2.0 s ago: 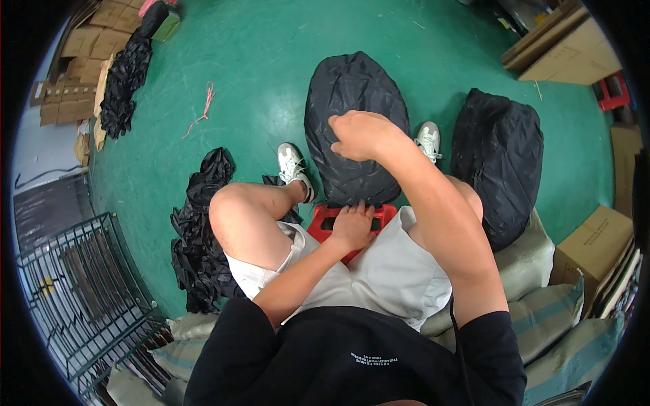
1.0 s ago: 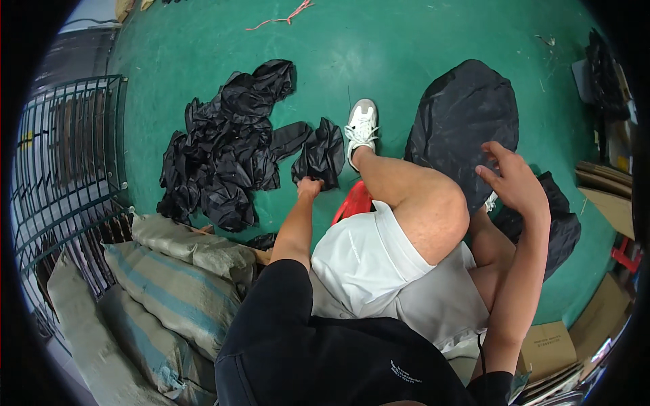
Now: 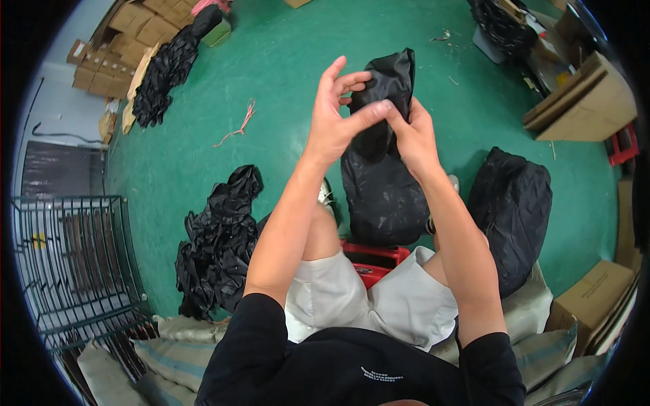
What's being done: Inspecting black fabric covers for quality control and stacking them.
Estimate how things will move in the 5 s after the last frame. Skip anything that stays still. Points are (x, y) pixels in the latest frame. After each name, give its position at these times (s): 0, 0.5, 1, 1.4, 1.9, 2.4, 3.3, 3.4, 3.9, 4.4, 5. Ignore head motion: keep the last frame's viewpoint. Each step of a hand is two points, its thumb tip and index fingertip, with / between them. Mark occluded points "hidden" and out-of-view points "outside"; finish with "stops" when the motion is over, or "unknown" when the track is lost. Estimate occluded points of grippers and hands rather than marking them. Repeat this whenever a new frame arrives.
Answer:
black fabric cover: (384, 99) (412, 111) (379, 111) (378, 121) (394, 118) (383, 135) (405, 135) (408, 134) (405, 134) (413, 138) (403, 116)
left hand: (373, 105)/(347, 66) (405, 142)/(393, 131) (328, 98)/(339, 92) (331, 95)/(357, 96) (361, 114)/(336, 92) (322, 91)/(341, 92) (331, 90)/(367, 93) (335, 92)/(370, 96) (345, 96)/(365, 102) (331, 120)/(357, 91) (292, 120)/(344, 100)
right hand: (382, 102)/(382, 99) (423, 85)/(411, 93) (419, 101)/(421, 90) (418, 103)/(421, 94) (435, 96)/(430, 101) (434, 103)/(423, 98) (466, 95)/(445, 90) (467, 95)/(448, 90) (459, 96)/(440, 96) (496, 140)/(457, 95) (495, 105)/(454, 76)

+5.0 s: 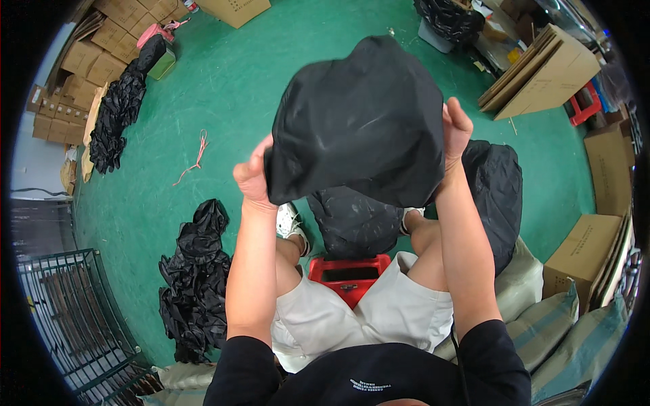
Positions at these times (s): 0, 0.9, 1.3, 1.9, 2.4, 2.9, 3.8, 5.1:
black fabric cover: (361, 127) (342, 125) (347, 127) (362, 127) (358, 113) (340, 112) (334, 170) (352, 169)
left hand: (245, 153)/(297, 121) (270, 116)/(281, 103) (266, 117)/(260, 105) (296, 114)/(270, 103) (316, 94)/(303, 81) (316, 129)/(308, 117) (308, 211)/(292, 204) (317, 204)/(307, 205)
right hand: (457, 100)/(411, 76) (420, 85)/(378, 90) (440, 83)/(394, 93) (425, 87)/(408, 91) (400, 84)/(395, 82) (392, 114)/(389, 114) (381, 204)/(379, 212) (396, 191)/(401, 196)

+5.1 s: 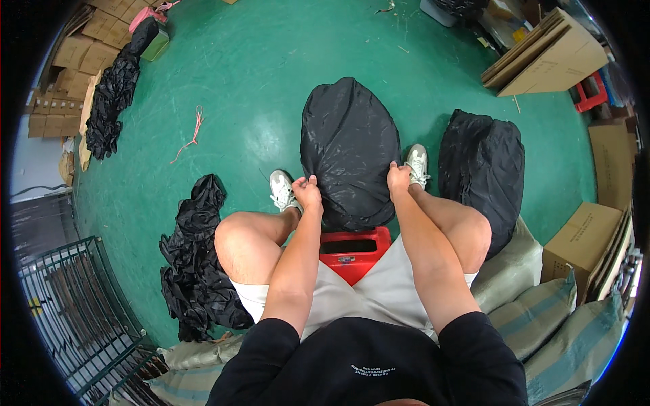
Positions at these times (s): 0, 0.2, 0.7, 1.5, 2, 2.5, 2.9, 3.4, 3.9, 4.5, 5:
black fabric cover: (239, 232) (239, 232) (239, 232) (239, 232) (239, 232) (239, 232) (239, 232) (253, 227) (244, 236) (210, 243) (386, 234)
stack of black fabric covers: (351, 158) (351, 157) (343, 144) (343, 153) (351, 158) (348, 149) stops
left hand: (314, 175)/(304, 177) (308, 175)/(305, 180) (313, 179)/(314, 187) (316, 177)/(316, 186) (316, 174)/(312, 180) (357, 179)/(355, 167) (255, 229)/(254, 230) (252, 239)/(252, 239) (235, 242)/(233, 244) (254, 259)/(247, 261) (386, 280)/(393, 275)
right hand: (395, 163)/(400, 168) (394, 161)/(403, 166) (404, 165)/(406, 172) (401, 156)/(407, 170) (398, 164)/(410, 168) (430, 169)/(433, 158) (457, 154)/(445, 163) (455, 191)/(450, 198) (469, 186)/(468, 191) (439, 171)/(439, 172) (416, 227)/(395, 216)

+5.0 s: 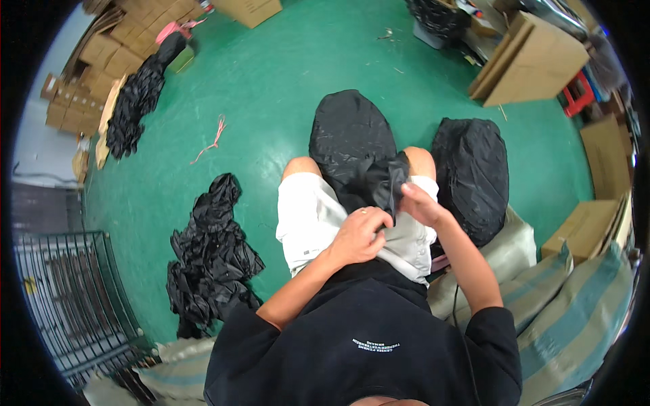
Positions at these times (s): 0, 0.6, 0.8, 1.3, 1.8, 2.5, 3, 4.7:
black fabric cover: (378, 186) (337, 208) (328, 204) (339, 204) (342, 218) (376, 217) (375, 223) (368, 183)
left hand: (381, 232)/(387, 225) (318, 205)/(312, 192) (294, 199)/(287, 187) (299, 179)/(298, 173) (295, 164)/(313, 163) (310, 173)/(314, 172) (352, 200)/(356, 198) (273, 205)/(304, 175)
right hand: (403, 186)/(387, 184) (351, 205)/(341, 170) (361, 172)/(351, 166) (379, 190)/(370, 186) (402, 199)/(371, 191) (422, 219)/(394, 165) (419, 206)/(399, 178) (465, 171)/(428, 160)

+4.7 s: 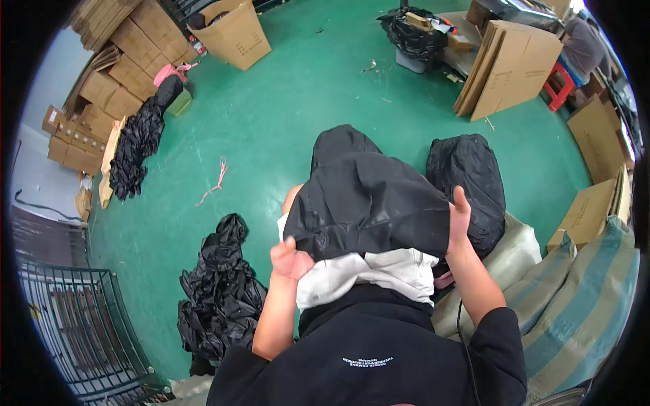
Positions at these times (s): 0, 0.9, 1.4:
black fabric cover: (368, 206) (355, 192) (348, 160)
left hand: (283, 233)/(309, 205) (302, 195)/(310, 183) (308, 140)/(312, 136)
right hand: (455, 183)/(420, 178) (423, 171)/(395, 165) (396, 133)/(380, 131)

